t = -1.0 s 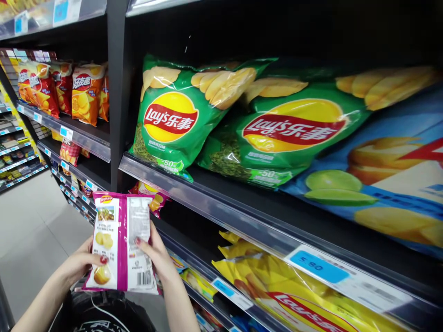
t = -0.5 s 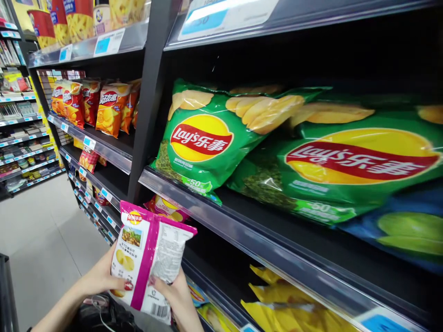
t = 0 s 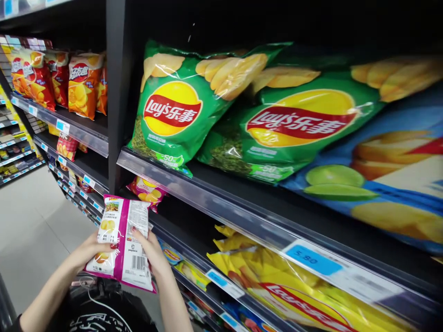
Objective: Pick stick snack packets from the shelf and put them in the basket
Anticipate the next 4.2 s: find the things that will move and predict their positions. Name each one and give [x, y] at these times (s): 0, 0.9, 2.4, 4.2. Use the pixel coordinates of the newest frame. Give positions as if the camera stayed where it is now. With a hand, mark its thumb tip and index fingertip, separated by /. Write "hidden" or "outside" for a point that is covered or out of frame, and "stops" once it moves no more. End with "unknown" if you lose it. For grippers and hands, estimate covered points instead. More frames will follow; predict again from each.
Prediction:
magenta Lay's chip bag: [123, 243] [117, 232] [146, 195] [142, 195]
left hand: [116, 247]/[119, 234] [115, 250]/[120, 234] [139, 200]/[132, 181] [111, 265]/[108, 251]
right hand: [132, 228]/[130, 222] [135, 270]/[132, 244] unknown

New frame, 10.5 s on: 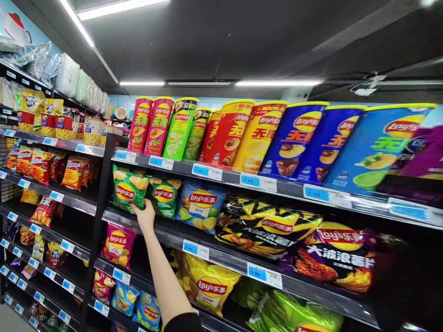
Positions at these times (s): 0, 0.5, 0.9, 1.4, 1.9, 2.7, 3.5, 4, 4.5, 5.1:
green Lay's seaweed chip bag: [129, 191] [138, 278] outside outside outside outside outside outside outside outside
right hand: [132, 203]/[138, 201] [144, 297]/[147, 289] outside outside outside outside outside outside outside outside

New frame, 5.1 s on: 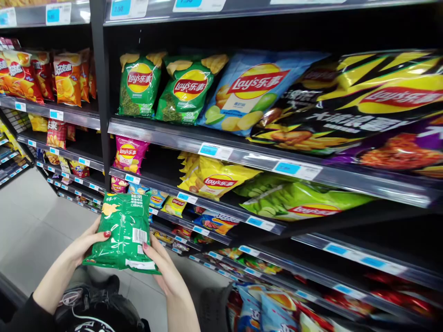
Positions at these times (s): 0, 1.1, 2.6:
left hand: [111, 228]/[110, 212] [110, 229]/[112, 223] [103, 227]/[107, 225]
right hand: [143, 241]/[138, 223] [141, 253]/[136, 239] [142, 249]/[143, 233]

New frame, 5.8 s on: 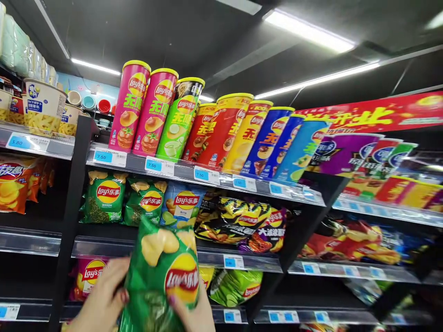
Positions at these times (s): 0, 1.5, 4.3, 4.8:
green Lay's seaweed chip bag: [163, 281] [153, 214] stops
left hand: [127, 284]/[130, 261] [113, 206]/[89, 195] unknown
right hand: [170, 285]/[181, 260] [213, 203]/[234, 196] [225, 200]/[229, 196] [211, 207]/[233, 199]

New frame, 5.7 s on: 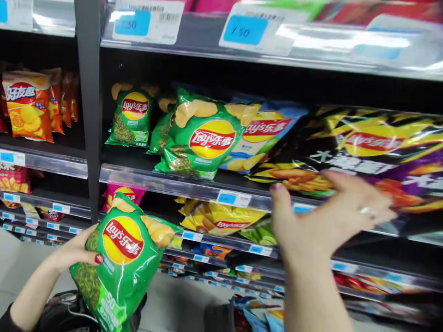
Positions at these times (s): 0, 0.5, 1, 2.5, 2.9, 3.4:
green Lay's seaweed chip bag: [121, 261] [130, 248] [142, 256] [126, 255] [125, 260] [127, 262]
left hand: [102, 255]/[110, 225] [121, 255]/[124, 225] [115, 296]/[119, 233] [113, 249]/[114, 231] [110, 257]/[114, 228] [113, 255]/[112, 231]
right hand: [267, 185]/[309, 172] [143, 267]/[146, 242] [157, 272]/[157, 252] [165, 276]/[144, 253] [149, 268]/[145, 254] [151, 268]/[146, 258]

